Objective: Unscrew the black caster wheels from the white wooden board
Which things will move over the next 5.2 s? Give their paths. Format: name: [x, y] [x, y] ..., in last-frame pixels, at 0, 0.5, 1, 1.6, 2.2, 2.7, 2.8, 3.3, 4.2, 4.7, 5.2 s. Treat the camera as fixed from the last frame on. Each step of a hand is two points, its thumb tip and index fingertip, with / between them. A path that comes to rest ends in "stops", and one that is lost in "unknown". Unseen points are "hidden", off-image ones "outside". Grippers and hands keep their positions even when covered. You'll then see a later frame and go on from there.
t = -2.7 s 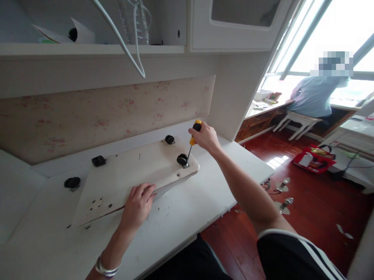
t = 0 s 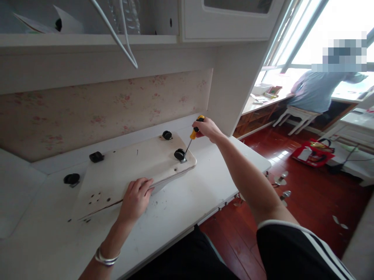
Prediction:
yellow and black screwdriver: [194, 134] [187, 133] [184, 133] [185, 132] [184, 133] [185, 134] [185, 133] [185, 133] [183, 134] stops
right hand: [193, 125]/[195, 126] [184, 121]/[190, 122] [181, 125]/[183, 124] [184, 125]/[186, 123] [182, 127]/[180, 125] [182, 128]/[186, 125] [183, 130]/[185, 125] [185, 129]/[185, 125] [178, 127]/[179, 123] stops

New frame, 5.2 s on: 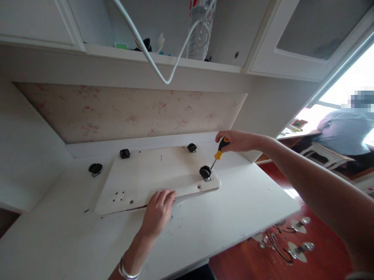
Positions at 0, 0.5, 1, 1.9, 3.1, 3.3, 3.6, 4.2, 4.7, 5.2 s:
yellow and black screwdriver: [219, 153] [219, 154] [219, 154] [219, 155] [220, 154] [220, 155] [219, 154] [233, 144] [239, 160] [211, 187]
small dark screw: hidden hidden hidden hidden hidden hidden hidden [211, 159] [202, 154] [182, 164]
left hand: [171, 200]/[176, 193] [171, 200]/[177, 193] [172, 200]/[176, 193] [171, 200]/[176, 193] [171, 200]/[176, 193] [170, 200]/[176, 193] [170, 200]/[176, 193] [171, 200]/[176, 193] [174, 201]/[177, 194] [174, 193]/[176, 191]
right hand: [219, 148]/[217, 143] [216, 146]/[217, 142] [216, 143]/[220, 142] [218, 144]/[217, 142] [221, 147]/[219, 144] [219, 148]/[220, 144] [224, 150]/[220, 147] [240, 137]/[238, 136] [255, 158]/[255, 158] [224, 190]/[223, 189]

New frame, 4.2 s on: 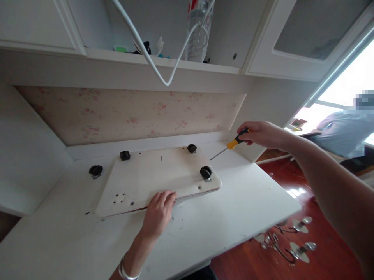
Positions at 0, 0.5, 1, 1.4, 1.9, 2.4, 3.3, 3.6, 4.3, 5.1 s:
yellow and black screwdriver: [233, 144] [239, 160] [212, 187] [198, 198] [190, 198] [186, 197] [213, 195] [217, 199] [204, 196] [185, 200]
small dark screw: [211, 159] [203, 154] [183, 164] [166, 174] [158, 174] [153, 173] hidden hidden hidden hidden
left hand: [172, 201]/[177, 194] [175, 202]/[177, 195] [175, 194]/[177, 192] [168, 181]/[171, 180] [161, 178]/[162, 177] [154, 176]/[154, 175] [94, 220]/[95, 219] [100, 223]/[104, 218] [92, 212]/[87, 209] [173, 215]/[177, 211]
right hand: [240, 137]/[238, 136] [255, 158]/[255, 158] [225, 191]/[224, 190] [211, 201]/[209, 199] [204, 200]/[202, 199] [200, 199]/[199, 198] [211, 204]/[209, 197] [213, 201]/[212, 200] [202, 198]/[200, 202] [180, 204]/[178, 206]

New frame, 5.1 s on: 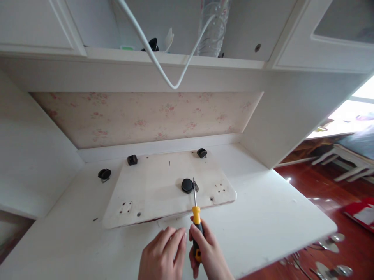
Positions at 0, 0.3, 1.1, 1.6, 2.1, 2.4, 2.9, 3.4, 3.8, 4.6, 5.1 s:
yellow and black screwdriver: [196, 216] [188, 223] [188, 228] [204, 219] [202, 221] [202, 221] [203, 221] [202, 221] [202, 221] [198, 222] [180, 228]
black caster wheel: [188, 186] [188, 186] [188, 186] [188, 186] [176, 187] [183, 183] [187, 186] [187, 186] [188, 184] [175, 183] [115, 183]
left hand: [184, 238]/[189, 232] [178, 237]/[183, 229] [178, 220]/[181, 216] [182, 202]/[180, 194] [182, 195]/[183, 192] [180, 201]/[186, 194] [185, 202]/[189, 200] [191, 204]/[191, 194] [192, 201]/[190, 193] [180, 199]/[178, 188] [129, 201]/[129, 186]
right hand: [191, 223]/[188, 222] [182, 231]/[177, 230] [184, 240]/[180, 235] [202, 226]/[197, 220] [200, 227]/[196, 226] [200, 229]/[196, 226] [202, 228]/[198, 229] [200, 228]/[197, 228] [201, 229]/[197, 229] [195, 231]/[192, 229] [177, 238]/[177, 235]

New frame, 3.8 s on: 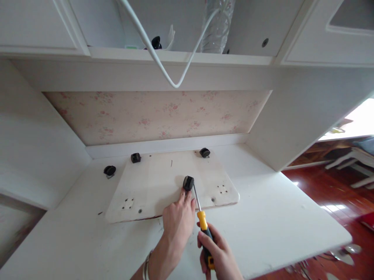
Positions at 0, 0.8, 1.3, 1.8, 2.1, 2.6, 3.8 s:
yellow and black screwdriver: [202, 221] [198, 222] [180, 226] [161, 233] [160, 233] [165, 231] [218, 188]
black caster wheel: [188, 184] [175, 181] [119, 179] [54, 191] [65, 192] [78, 187] [83, 183]
left hand: [193, 200]/[191, 192] [181, 198]/[179, 187] [131, 197]/[131, 183] [71, 204]/[71, 192] [77, 202]/[80, 196] [88, 193]/[89, 191] [101, 200]/[107, 196]
right hand: [200, 229]/[197, 229] [194, 231]/[192, 228] [175, 237]/[177, 233] [155, 244]/[160, 245] [153, 245]/[159, 243] [156, 242]/[164, 240] [212, 193]/[214, 195]

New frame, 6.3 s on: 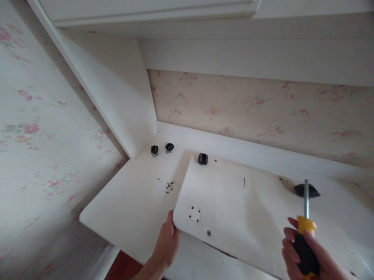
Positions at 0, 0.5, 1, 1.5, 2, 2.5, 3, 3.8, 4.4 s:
yellow and black screwdriver: hidden [284, 217] [281, 209] [230, 163] [223, 153] [214, 146] [208, 145] [203, 137] [200, 138]

